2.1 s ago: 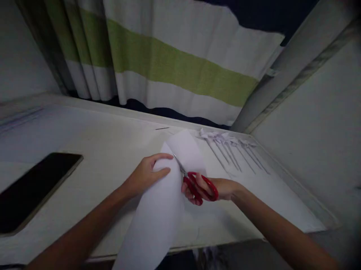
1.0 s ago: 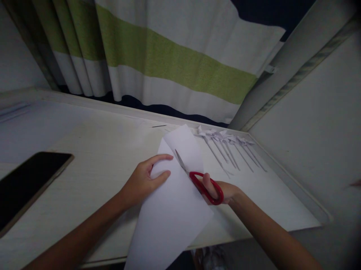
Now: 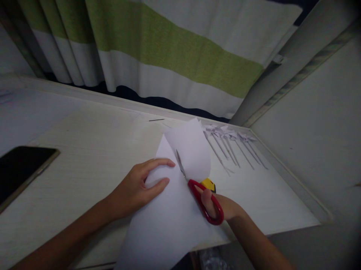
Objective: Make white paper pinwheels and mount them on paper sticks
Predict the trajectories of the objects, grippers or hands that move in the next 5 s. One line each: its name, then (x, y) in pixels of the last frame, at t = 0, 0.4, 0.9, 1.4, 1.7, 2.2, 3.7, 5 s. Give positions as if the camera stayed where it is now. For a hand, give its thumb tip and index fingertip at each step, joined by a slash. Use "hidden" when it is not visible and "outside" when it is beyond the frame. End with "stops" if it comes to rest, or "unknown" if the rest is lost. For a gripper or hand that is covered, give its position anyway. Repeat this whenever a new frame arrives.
red-handled scissors: (193, 187) (193, 189) (192, 189) (193, 192) (193, 192) (193, 193) (189, 191) (186, 181)
large white paper folded into a triangle: (160, 218) (159, 219) (157, 220) (158, 221) (158, 221) (160, 224) (153, 225) (162, 238)
rectangular white paper strip: (192, 146) (192, 148) (193, 150) (193, 151) (193, 152) (193, 153) (196, 160) (195, 162)
left hand: (168, 179)/(173, 167) (168, 179)/(173, 167) (169, 179)/(175, 167) (169, 181)/(175, 169) (169, 181)/(175, 169) (169, 183)/(176, 172) (165, 166)/(165, 164) (168, 173)/(169, 172)
right hand: (193, 192)/(178, 202) (191, 193)/(178, 200) (192, 193)/(186, 203) (193, 195)/(192, 208) (193, 195)/(196, 209) (188, 198)/(197, 211) (195, 215)/(190, 203) (189, 176)/(174, 189)

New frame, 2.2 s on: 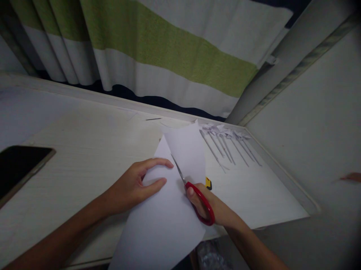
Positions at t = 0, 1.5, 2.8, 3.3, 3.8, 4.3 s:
red-handled scissors: (189, 188) (184, 186) (182, 177) (182, 178) stops
large white paper folded into a triangle: (157, 218) (150, 218) (159, 231) stops
rectangular white paper strip: (188, 150) (192, 157) (191, 158) (191, 158) (192, 160) (193, 162)
left hand: (165, 179)/(172, 169) (161, 163)/(161, 161) (165, 170)/(166, 169) (165, 171)/(167, 170) stops
right hand: (184, 193)/(193, 206) (190, 208)/(186, 198) (184, 171)/(170, 185) unknown

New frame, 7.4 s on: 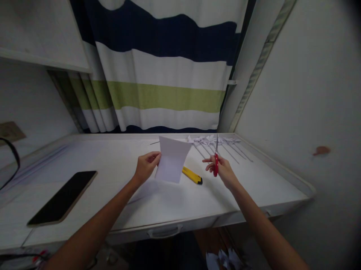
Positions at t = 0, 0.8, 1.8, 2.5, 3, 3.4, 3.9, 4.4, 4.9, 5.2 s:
red-handled scissors: (217, 158) (183, 148) (183, 152) (190, 162) (195, 163) stops
large white paper folded into a triangle: (134, 185) (137, 183) (132, 166) stops
rectangular white paper strip: (172, 159) (168, 152) (167, 158) (163, 159) (173, 152) (171, 171) (171, 176) stops
left hand: (161, 157)/(163, 156) (146, 172)/(148, 168) (164, 156)/(165, 159) (157, 156)/(155, 148) (159, 155)/(163, 157) (164, 160)/(165, 162) (161, 157)/(160, 159) (154, 155)/(154, 159) (157, 157)/(157, 159) (157, 157)/(157, 160)
right hand: (210, 156)/(207, 161) (176, 150)/(179, 151) (180, 154)/(182, 156) (193, 160)/(193, 159) (173, 156)/(169, 157) (172, 161)/(170, 160) (170, 162)/(170, 166) (170, 163)/(172, 168) stops

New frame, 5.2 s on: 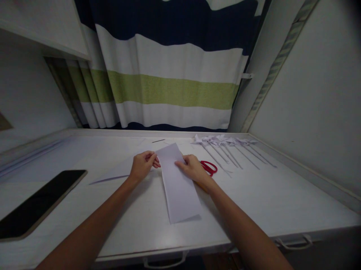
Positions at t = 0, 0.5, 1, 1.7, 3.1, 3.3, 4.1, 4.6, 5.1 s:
rectangular white paper strip: (178, 182) (178, 181) (176, 182) (176, 183) (182, 199) (180, 200) stops
left hand: (159, 155)/(159, 159) (157, 152)/(155, 159) (163, 161)/(159, 148) (158, 155)/(158, 156) (167, 181)/(166, 173) (165, 181)/(165, 173) (162, 174)/(167, 168) (165, 179)/(167, 170) (165, 181)/(161, 165)
right hand: (176, 163)/(179, 169) (177, 162)/(179, 168) (176, 162)/(176, 168) (175, 163)/(176, 169) (180, 175)/(173, 167) (181, 179)/(169, 172) (178, 181)/(167, 174) (176, 183)/(165, 177) (176, 182)/(165, 178)

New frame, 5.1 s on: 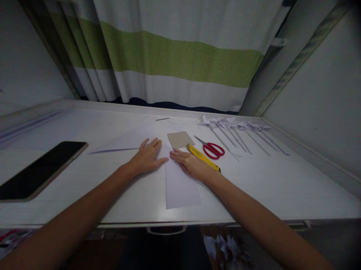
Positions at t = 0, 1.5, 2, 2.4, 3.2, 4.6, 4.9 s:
left hand: (167, 159)/(163, 144) (161, 152)/(167, 147) (164, 153)/(165, 146) (160, 152)/(165, 147) (166, 157)/(165, 147) (167, 161)/(174, 145) (164, 163)/(183, 160)
right hand: (180, 162)/(168, 156) (180, 162)/(168, 158) (180, 162)/(168, 158) (180, 162)/(167, 159) (180, 162)/(167, 159) (182, 175)/(181, 162) (183, 174)/(180, 161)

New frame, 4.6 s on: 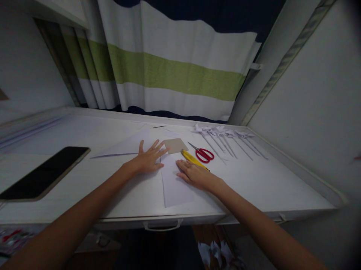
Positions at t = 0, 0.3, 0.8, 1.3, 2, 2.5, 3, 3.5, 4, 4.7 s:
red-handled scissors: (201, 153) (201, 153) (201, 153) (201, 153) (201, 153) (201, 153) (200, 154) (201, 154) (201, 138) (179, 141)
rectangular white paper strip: (176, 182) (177, 183) (176, 182) (180, 181) (174, 174) (180, 171) (172, 164) (175, 138) (172, 127) (165, 124)
left hand: (164, 164)/(170, 150) (162, 166)/(178, 163) (160, 152)/(163, 150) (161, 156)/(162, 155) (162, 141)/(158, 146) (153, 131)/(154, 134) (163, 145)/(161, 149) (159, 136)/(164, 138) (164, 141)/(165, 128) (158, 134)/(158, 122)
right hand: (177, 175)/(176, 165) (178, 175)/(176, 164) (179, 175)/(176, 165) (175, 162)/(175, 162) (173, 154)/(177, 160) (180, 154)/(184, 159) (194, 145)/(192, 150) (203, 157)/(204, 153) (202, 142)/(200, 142) (175, 145)/(175, 149)

